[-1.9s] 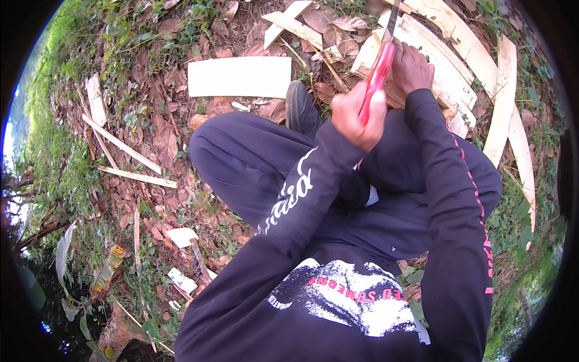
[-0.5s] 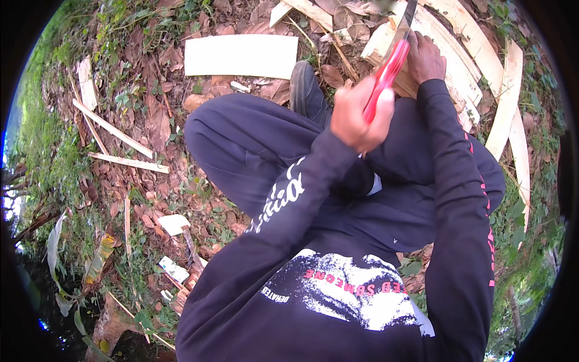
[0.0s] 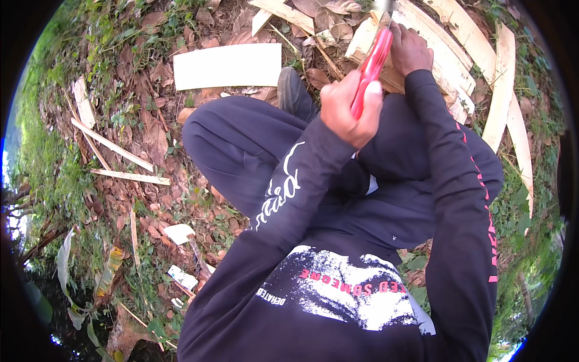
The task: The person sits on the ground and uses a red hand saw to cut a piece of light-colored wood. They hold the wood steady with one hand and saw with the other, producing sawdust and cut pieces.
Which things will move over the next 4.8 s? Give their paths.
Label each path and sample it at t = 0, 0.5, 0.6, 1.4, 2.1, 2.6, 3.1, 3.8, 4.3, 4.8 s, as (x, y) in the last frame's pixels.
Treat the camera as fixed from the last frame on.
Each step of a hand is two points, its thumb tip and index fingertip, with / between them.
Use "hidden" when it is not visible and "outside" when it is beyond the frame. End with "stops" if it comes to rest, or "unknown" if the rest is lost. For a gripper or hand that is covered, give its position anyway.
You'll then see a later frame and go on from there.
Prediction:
red-handled hand saw: (383, 39) (361, 86) (362, 90) (366, 88) (371, 86) (364, 65) (359, 64) (354, 60) (351, 61) (362, 81)
short light wood strip: hidden (389, 30) (388, 27) (395, 26) (421, 67) (421, 67) (421, 67) (421, 67) (430, 47) (375, 18)
left hand: (370, 91)/(363, 104) (343, 138)/(342, 132) (347, 135)/(347, 132) (347, 135)/(343, 142) (355, 112)/(346, 109) (341, 101)/(342, 104) (338, 100)/(334, 107) (332, 95)/(330, 102) (330, 98)/(330, 101) (338, 121)/(345, 125)
right hand: (392, 26)/(395, 29) (392, 27)/(396, 31) (393, 26)/(397, 30) (394, 25)/(401, 34) (357, 196)/(346, 182) outside outside outside (453, 35)/(444, 37) (403, 19)/(394, 35)

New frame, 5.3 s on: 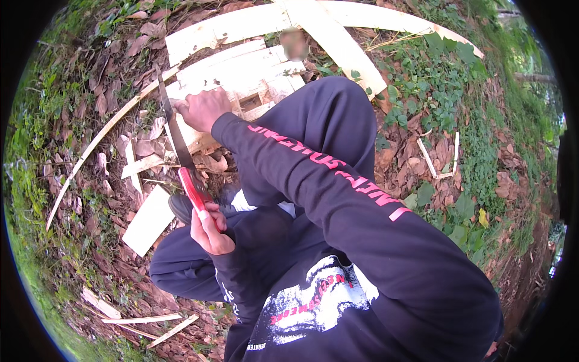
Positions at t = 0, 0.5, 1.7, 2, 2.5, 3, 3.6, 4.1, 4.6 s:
red-handled hand saw: (186, 173) (194, 190) (200, 190) (174, 148) (184, 166) (177, 167) (183, 179) (152, 201) (128, 265)
short light wood strip: (181, 107) (179, 108) (186, 99) (183, 104) (186, 101) (184, 110) (202, 114) (199, 106) hidden
left hand: (198, 211)/(213, 206) (208, 231)/(225, 223) (218, 232)/(230, 229) (199, 192)/(210, 191) (204, 208)/(217, 207) (200, 203)/(212, 202) (198, 216)/(213, 217) (173, 225)/(185, 213) (137, 286)/(174, 255)
right hand: (177, 107)/(192, 109) (179, 105)/(189, 102) (182, 98)/(194, 100) (181, 101)/(195, 103) (180, 99)/(193, 102) (180, 104)/(192, 104) (207, 139)/(196, 104) (215, 134)/(187, 117) (215, 118)/(200, 104)

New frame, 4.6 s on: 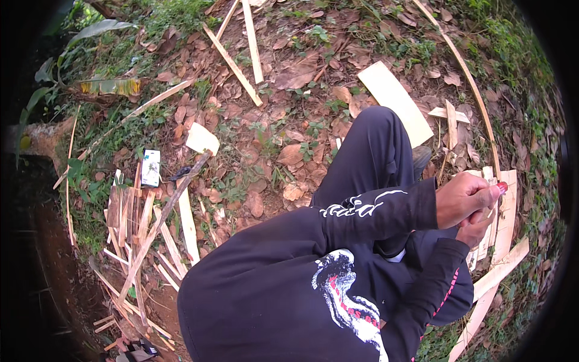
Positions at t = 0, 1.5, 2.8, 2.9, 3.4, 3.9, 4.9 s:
red-handled hand saw: (501, 187) (485, 141) (466, 185) (465, 183) (467, 184) (465, 181) (463, 180)
short light wood strip: hidden hidden hidden hidden hidden (496, 210) (463, 197)
left hand: (498, 195)/(479, 216) (476, 190)/(471, 183) (459, 210)/(456, 207) (459, 209)/(456, 206) (463, 209)/(456, 207) (458, 205)/(454, 199) (438, 195)/(435, 199)
right hand: (468, 206)/(481, 199) (479, 204)/(491, 198) (491, 213)/(501, 211) (492, 212)/(501, 211) (495, 214)/(503, 214) (503, 215)/(505, 215) (487, 188)/(480, 198)

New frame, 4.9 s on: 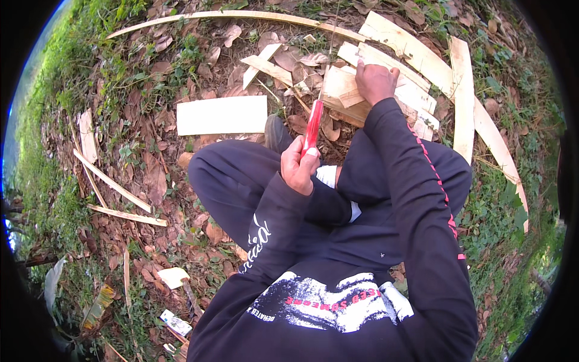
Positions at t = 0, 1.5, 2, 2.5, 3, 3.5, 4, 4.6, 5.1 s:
red-handled hand saw: (318, 106) (346, 109) (349, 104) (326, 137) (332, 146) (332, 131) (334, 149) (330, 109) (323, 130)
short light wood strip: (352, 97) (354, 94) (357, 91) (359, 86) (370, 89) (368, 95) (364, 105) (359, 92) (359, 98)
left hand: (311, 150)/(315, 153) (331, 146)/(335, 159) (334, 147)/(336, 159) (314, 190)/(314, 178) (324, 189)/(319, 186) (321, 173)/(320, 168) (326, 190)/(323, 187) (312, 154)/(307, 154) (307, 176)/(305, 171)
right hand: (361, 64)/(367, 77) (375, 75)/(378, 81) (377, 75)/(378, 80) (377, 72)/(382, 75) (381, 70)/(390, 79) (384, 75)/(389, 81) (374, 84)/(383, 83) (376, 81)/(380, 89) (374, 85)/(377, 95)

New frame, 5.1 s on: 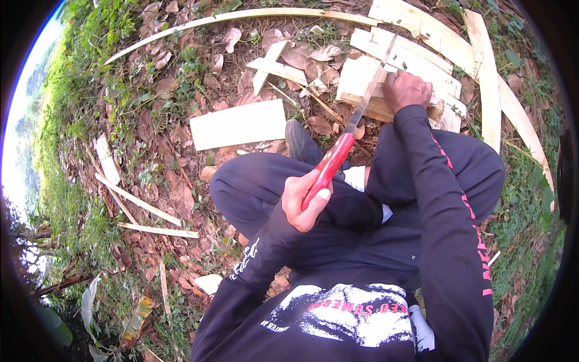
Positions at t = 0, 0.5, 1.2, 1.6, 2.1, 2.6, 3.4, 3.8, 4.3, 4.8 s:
red-handled hand saw: (346, 139) (340, 138) (360, 143) (367, 116) (356, 150) (361, 146) (369, 113) (375, 101) (351, 169) (350, 159)
left hand: (333, 194)/(331, 185) (319, 193)/(316, 191) (346, 199)/(344, 199) (350, 180)/(347, 182) (347, 198)/(348, 189) (347, 195)/(349, 189) (359, 179)/(359, 165) (362, 161)/(360, 166) (346, 214)/(350, 196) (337, 215)/(337, 212)
right hand: (395, 75)/(399, 85) (397, 74)/(401, 84) (393, 72)/(399, 81) (391, 72)/(398, 79) (391, 71)/(399, 80) (392, 70)/(400, 79) (396, 70)/(401, 73) (394, 69)/(399, 72) (398, 67)/(404, 72) (389, 72)/(396, 79)

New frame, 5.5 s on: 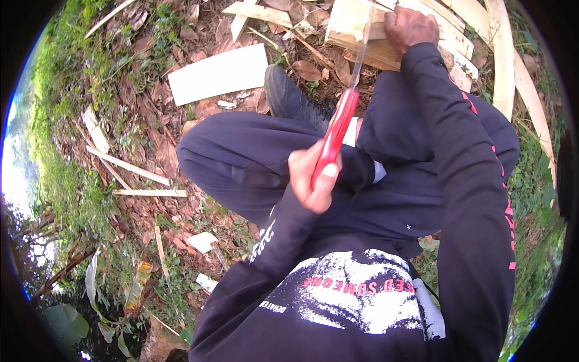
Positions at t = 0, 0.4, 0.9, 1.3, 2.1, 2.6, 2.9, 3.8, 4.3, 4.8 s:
red-handled hand saw: (350, 96) (349, 81) (345, 91) (334, 117) (342, 121) (349, 82) (347, 89) (342, 84) (337, 109) (352, 51)
short light wood strip: (377, 31) (387, 29) (398, 32) (400, 31) (397, 36) hidden hidden (385, 33) (383, 32) (381, 35)
left hand: (334, 174)/(334, 164) (331, 156)/(335, 150) (331, 158)/(331, 126) (317, 176)/(325, 143) (329, 181)/(337, 149) (335, 161)/(339, 129) (337, 153)/(342, 127) (320, 159)/(330, 146) (313, 172)/(326, 159) (335, 125)/(335, 131)
right hand: (389, 16)/(397, 21) (395, 12)/(401, 17) (401, 15)/(406, 20) (403, 14)/(408, 18) (401, 15)/(405, 21) (399, 15)/(404, 19) (400, 16)/(404, 20) (399, 17)/(402, 22) (396, 17)/(400, 21) (394, 17)/(399, 24)

